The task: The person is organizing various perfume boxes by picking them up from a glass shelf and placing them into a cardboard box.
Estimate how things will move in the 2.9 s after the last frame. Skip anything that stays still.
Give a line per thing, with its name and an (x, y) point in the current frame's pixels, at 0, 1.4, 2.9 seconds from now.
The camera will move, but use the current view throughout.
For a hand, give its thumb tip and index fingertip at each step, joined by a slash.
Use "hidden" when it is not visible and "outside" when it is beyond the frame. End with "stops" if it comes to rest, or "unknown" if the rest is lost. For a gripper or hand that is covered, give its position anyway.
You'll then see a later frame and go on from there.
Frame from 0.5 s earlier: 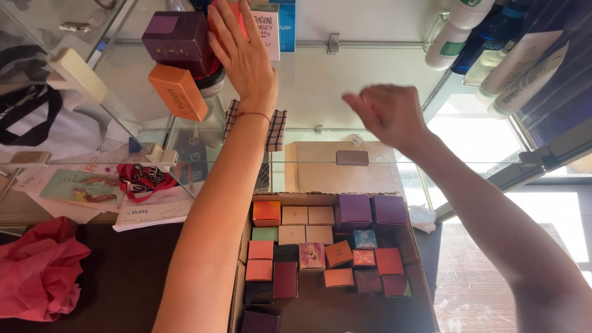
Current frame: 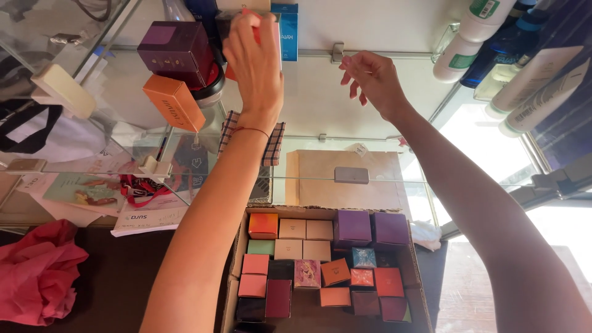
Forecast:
red-orange perfume box: (252, 31) (336, 57) (353, 67)
left hand: (252, 60)/(270, 20) (333, 93)/(324, 51) (329, 55)/(345, 72)
right hand: (346, 60)/(347, 77) (365, 46)/(359, 32) (384, 38)/(372, 19)

